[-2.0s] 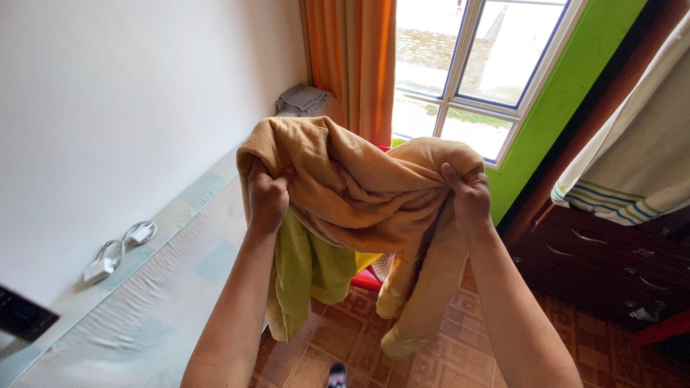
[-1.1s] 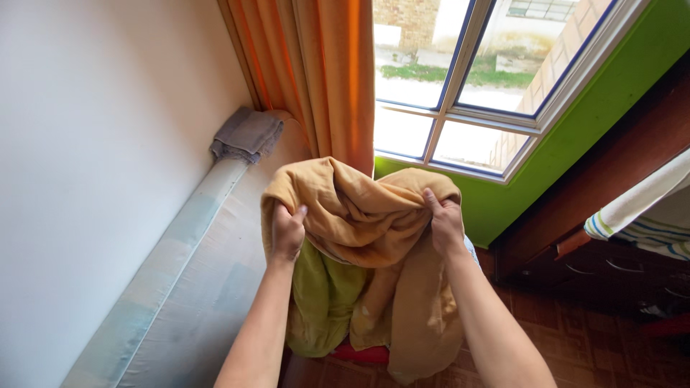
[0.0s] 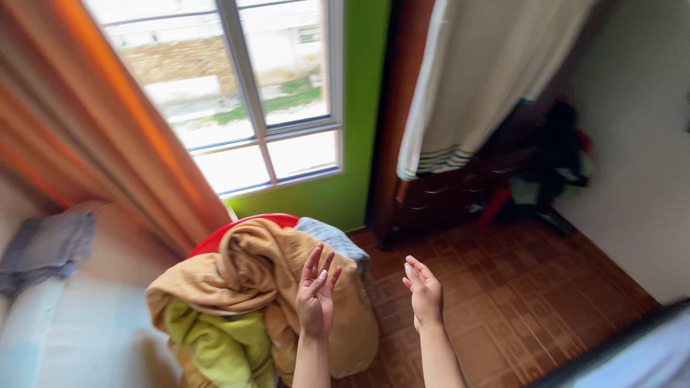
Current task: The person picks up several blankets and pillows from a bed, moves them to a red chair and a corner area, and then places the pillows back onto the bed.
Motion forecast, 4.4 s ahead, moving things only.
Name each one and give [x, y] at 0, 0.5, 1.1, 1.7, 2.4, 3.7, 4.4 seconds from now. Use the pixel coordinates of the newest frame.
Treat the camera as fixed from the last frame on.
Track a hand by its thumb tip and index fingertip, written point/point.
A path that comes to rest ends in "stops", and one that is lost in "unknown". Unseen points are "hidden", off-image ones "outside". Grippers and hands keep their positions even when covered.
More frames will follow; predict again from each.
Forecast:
left hand: [323, 273]/[318, 248] [577, 361]/[577, 326] outside outside unknown
right hand: [409, 266]/[406, 258] outside outside outside outside unknown

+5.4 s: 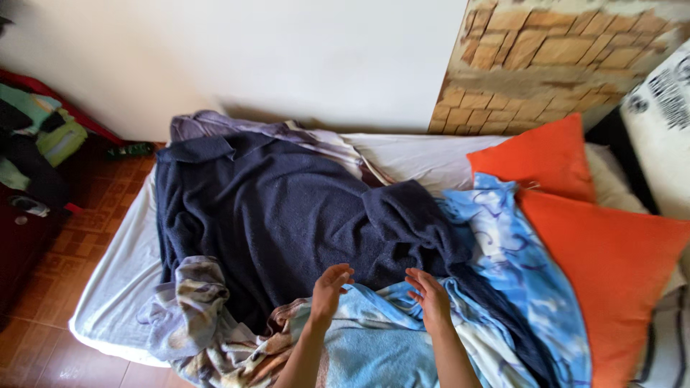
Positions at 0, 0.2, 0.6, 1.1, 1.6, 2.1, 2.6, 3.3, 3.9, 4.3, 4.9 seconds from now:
navy blue fleece blanket: [296, 221] [296, 221] [296, 221] [308, 218] [278, 209] [269, 211] [289, 239] [280, 229] [329, 233] [346, 230] [314, 242]
left hand: [345, 274]/[349, 267] [351, 276]/[354, 271] [368, 291]/[359, 284] [368, 268]/[370, 269] [361, 200]/[363, 201] [315, 181]/[321, 170] [402, 245]/[385, 248] [354, 178]/[373, 185] [308, 261]/[309, 231] [298, 259]/[299, 256] [383, 224]/[378, 221]
right hand: [422, 274]/[412, 270] [404, 276]/[397, 274] [382, 283]/[380, 277] [384, 297]/[386, 288] [396, 247]/[403, 236] [396, 220]/[412, 222] [377, 231]/[390, 230] [348, 264]/[435, 209] [452, 215]/[454, 199] [527, 207]/[508, 169] [397, 286]/[416, 196]

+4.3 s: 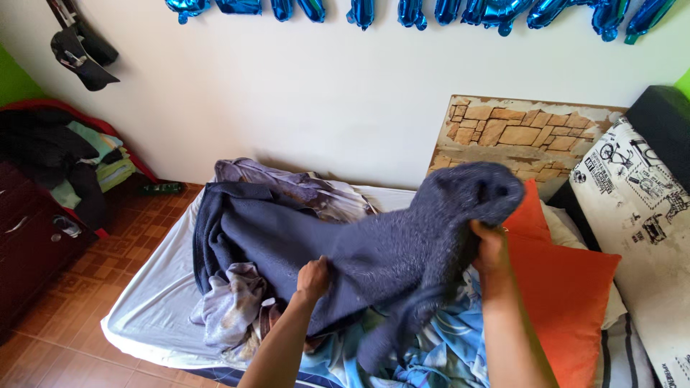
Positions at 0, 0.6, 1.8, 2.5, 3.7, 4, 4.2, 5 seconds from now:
navy blue fleece blanket: [356, 259] [332, 261] [391, 278] [394, 303] [385, 256] [371, 264] [355, 279] [173, 348]
left hand: [324, 267]/[324, 265] [393, 230]/[389, 229] [334, 267]/[331, 261] [412, 243]/[405, 234] [312, 189]/[309, 182] [256, 206]/[259, 200] [205, 248]/[209, 242] outside
right hand: [473, 219]/[465, 201] [400, 265]/[414, 212] [515, 238]/[514, 218] [423, 279]/[412, 262] [469, 247]/[470, 224] [466, 229]/[471, 213] [445, 217]/[453, 207] [199, 242]/[198, 228]

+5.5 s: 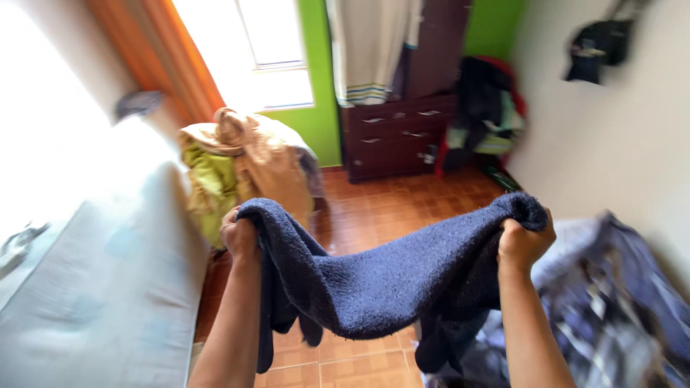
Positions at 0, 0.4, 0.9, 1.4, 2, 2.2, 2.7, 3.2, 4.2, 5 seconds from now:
navy blue fleece blanket: [383, 289] [332, 232] [284, 172] [245, 143] [200, 100] [200, 90] [213, 115] [218, 129] [203, 115] [203, 115]
left hand: [244, 207]/[251, 204] [210, 199]/[213, 194] [170, 160]/[168, 153] [130, 113]/[129, 108] [102, 63]/[102, 57] [108, 58]/[108, 51] [133, 95]/[134, 101] [175, 121]/[180, 125] [165, 98]/[173, 98] [261, 120]/[269, 121]
right hand: [511, 217]/[519, 207] [409, 155]/[413, 143] [339, 107]/[342, 100] [298, 78]/[302, 67] [245, 44]/[250, 34] [241, 35]/[245, 25] [235, 66]/[245, 61] [235, 106]/[242, 105] [244, 90]/[247, 91] [326, 158]/[335, 157]

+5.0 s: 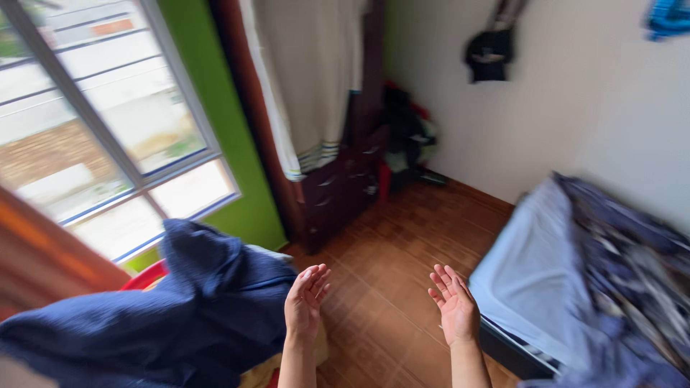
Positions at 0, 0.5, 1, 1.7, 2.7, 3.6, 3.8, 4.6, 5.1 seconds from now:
purple, brown and blue printed blanket: [631, 296] [631, 296] [631, 296] [631, 296] [631, 296] [631, 296] [631, 296] [631, 296] outside
left hand: [305, 274]/[315, 267] [486, 312]/[500, 309] [620, 343]/[639, 349] outside outside outside outside outside outside
right hand: [457, 279]/[446, 267] outside outside outside outside outside outside outside outside

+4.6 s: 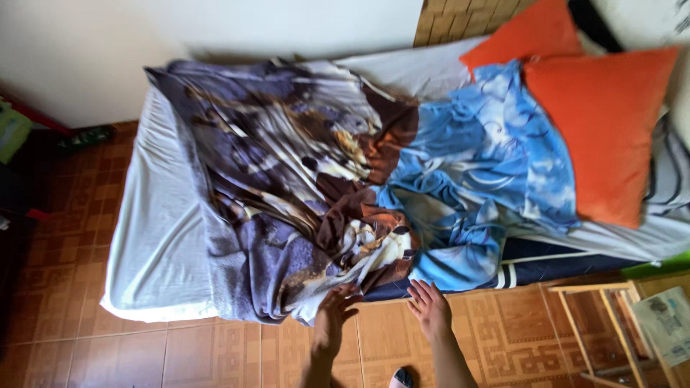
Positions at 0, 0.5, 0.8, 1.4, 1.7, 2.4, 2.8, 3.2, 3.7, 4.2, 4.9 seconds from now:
purple, brown and blue printed blanket: [361, 178] [361, 175] [361, 183] [361, 192] [360, 196] [352, 206] [346, 203] [348, 211] [350, 234] [362, 281] [350, 308]
left hand: [341, 290]/[348, 289] [365, 292]/[373, 291] [355, 294]/[368, 291] [274, 299]/[273, 285] [219, 274]/[221, 271] [143, 258]/[161, 245] [133, 258]/[144, 243] [149, 262]/[164, 259] [165, 303]/[181, 300] outside/[142, 387] outside
right hand: [434, 283]/[419, 279] [406, 264]/[401, 259] [413, 293]/[402, 273] [485, 292]/[480, 288] [544, 299]/[534, 273] [568, 305]/[517, 285] [538, 300]/[506, 285] [526, 308]/[509, 297] [546, 365]/[502, 336] outside outside

